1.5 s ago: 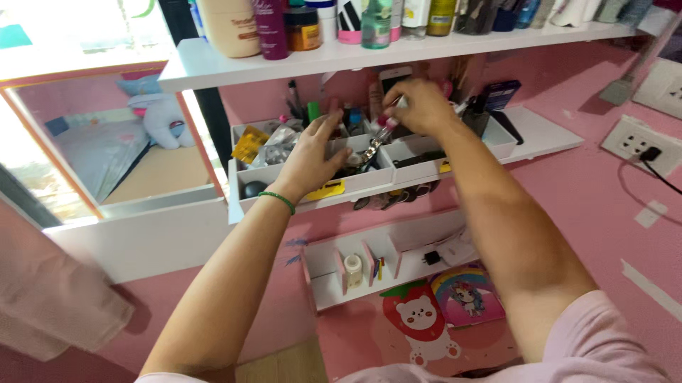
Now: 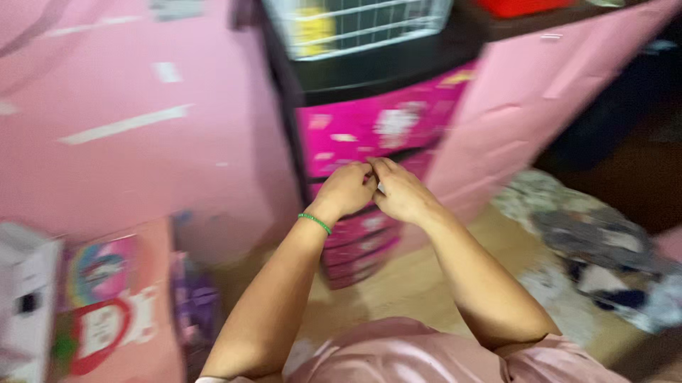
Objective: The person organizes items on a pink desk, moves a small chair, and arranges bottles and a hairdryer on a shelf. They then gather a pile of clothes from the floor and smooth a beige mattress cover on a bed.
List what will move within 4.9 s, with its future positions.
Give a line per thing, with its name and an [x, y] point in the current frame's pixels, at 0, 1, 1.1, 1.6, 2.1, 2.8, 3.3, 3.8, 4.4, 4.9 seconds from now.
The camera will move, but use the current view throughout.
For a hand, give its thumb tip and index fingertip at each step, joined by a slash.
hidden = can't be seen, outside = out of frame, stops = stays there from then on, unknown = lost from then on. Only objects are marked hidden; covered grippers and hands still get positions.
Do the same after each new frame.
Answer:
white plastic bottle: hidden outside outside outside outside outside [416, 25] [367, 48] [130, 94] outside
small yellow-green bottle: hidden outside outside outside outside hidden hidden [429, 39] [202, 49] outside
thin pink stick: hidden outside outside outside outside outside outside outside [141, 35] [133, 62]
left hand: [372, 180]/[370, 178] [525, 21]/outside outside outside outside [423, 37]/[397, 23] [409, 61]/[379, 47] [369, 74]/[342, 69] [168, 109]/[130, 108] outside
right hand: [376, 192]/[370, 157] [545, 75]/[538, 54] [567, 22]/[562, 4] outside outside [431, 16]/[434, 2] [417, 14]/[426, 10] [407, 14]/[407, 13] [152, 23]/[147, 14] outside

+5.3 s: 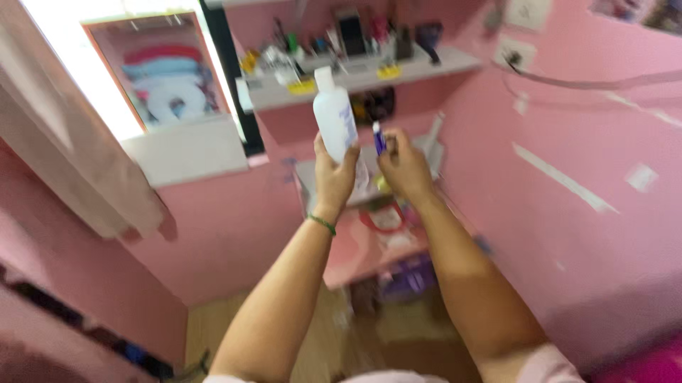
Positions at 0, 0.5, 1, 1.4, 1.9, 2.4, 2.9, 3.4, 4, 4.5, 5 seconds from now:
white plastic bottle: [336, 121] outside outside outside outside outside outside hidden hidden hidden hidden
small purple tube: [379, 139] [326, 51] outside outside outside outside outside hidden hidden hidden hidden
small yellow-green bottle: [384, 184] [342, 100] [354, 52] [365, 12] outside outside outside hidden hidden hidden hidden
left hand: [355, 147]/[334, 130] [280, 9]/outside outside outside outside outside [339, 34]/outside [399, 220]/[401, 199] outside unknown
right hand: [382, 156]/[386, 140] [337, 67]/[337, 50] outside outside outside outside [394, 40]/[406, 6] [396, 228]/[399, 193] outside unknown

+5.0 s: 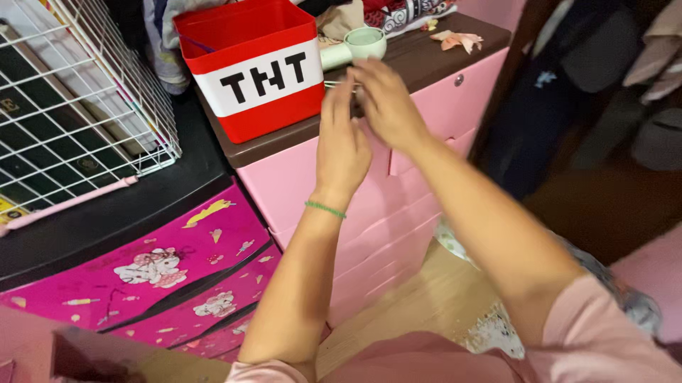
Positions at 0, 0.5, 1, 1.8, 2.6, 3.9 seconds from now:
mint green handheld fan: [352, 49] [315, 67] [289, 123] [229, 271] [188, 282] hidden
magenta Hello Kitty drawer: [213, 305] [213, 305] [213, 305] [213, 305] [144, 309] [141, 307]
left hand: [353, 124]/[350, 81] [348, 102]/[334, 64] [289, 136]/[262, 118] [200, 303]/[202, 302] [209, 324]/[224, 317] [203, 313]/[151, 301]
right hand: [359, 99]/[352, 70] [321, 82]/[316, 58] [299, 140]/[285, 115] [233, 279]/[222, 262] [204, 290]/[186, 270] [225, 319]/[208, 322]

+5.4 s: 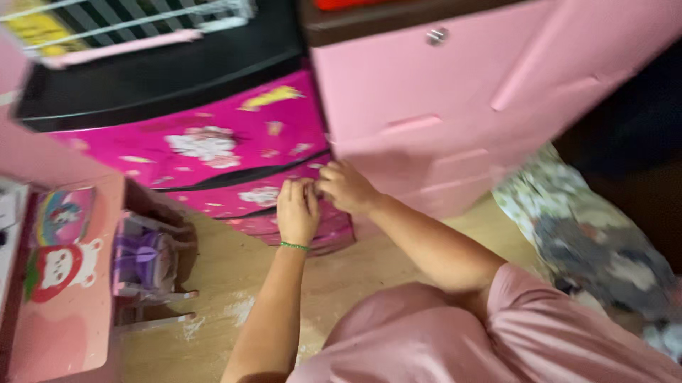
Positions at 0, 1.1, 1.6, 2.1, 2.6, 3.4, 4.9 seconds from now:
bundle of mixed clothes: [607, 266] [607, 266] [607, 266] [607, 266] [619, 295] [522, 256] [629, 290]
white leaf-print cloth: [543, 197] [543, 197] [543, 197] [543, 197] [543, 197] [543, 197] [565, 222]
left hand: [311, 187]/[308, 182] [607, 222]/[612, 215] [582, 251]/[584, 250] [556, 259]/[556, 257] [555, 279]/[557, 264] [528, 279]/[520, 280] [540, 263]/[542, 279]
right hand: [328, 196]/[324, 194] [678, 287]/outside [667, 321]/[667, 322] [622, 329]/[629, 328] [648, 354]/[669, 371] [629, 356]/[636, 370] [630, 334]/[615, 317]

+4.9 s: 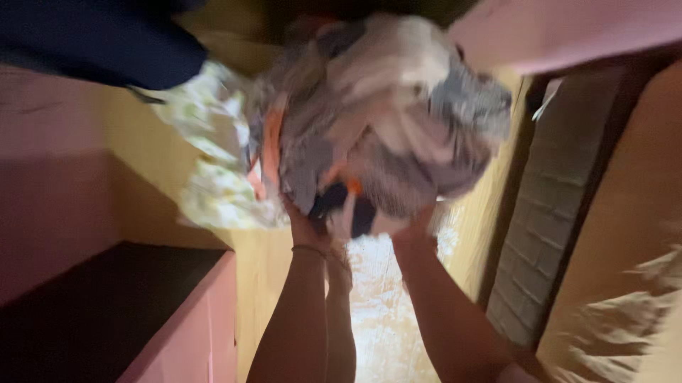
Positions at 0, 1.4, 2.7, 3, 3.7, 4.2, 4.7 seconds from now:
bundle of mixed clothes: [378, 128] [86, 357] outside stops
white leaf-print cloth: [218, 149] outside [105, 363] [125, 365] outside [177, 317] [252, 255]
mint green cloth: hidden [379, 270] [280, 207] [134, 332] outside outside [119, 216]
left hand: [288, 200]/[315, 195] outside [225, 323]/[214, 303] [226, 340]/[222, 320] [213, 311]/[212, 293] [171, 278]/[170, 268] [221, 195]/[227, 184]
right hand: [430, 176]/[402, 162] [178, 320]/[187, 305] [289, 198]/[290, 193] [260, 281]/[259, 263] outside/[193, 379] [213, 355]/[193, 330] [254, 208]/[251, 182]

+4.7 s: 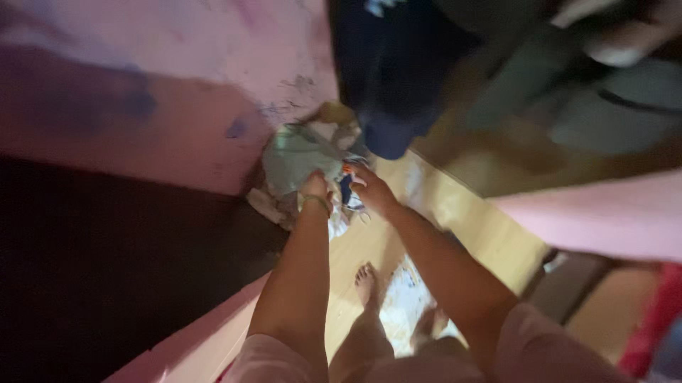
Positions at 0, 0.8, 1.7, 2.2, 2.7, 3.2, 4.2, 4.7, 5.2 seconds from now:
mint green cloth: [298, 157] [322, 162] hidden hidden hidden hidden hidden hidden hidden
left hand: [324, 173]/[328, 168] [565, 243]/[571, 244] outside outside outside outside outside outside outside
right hand: [354, 188]/[355, 171] [561, 270]/[563, 260] outside outside outside outside outside outside outside

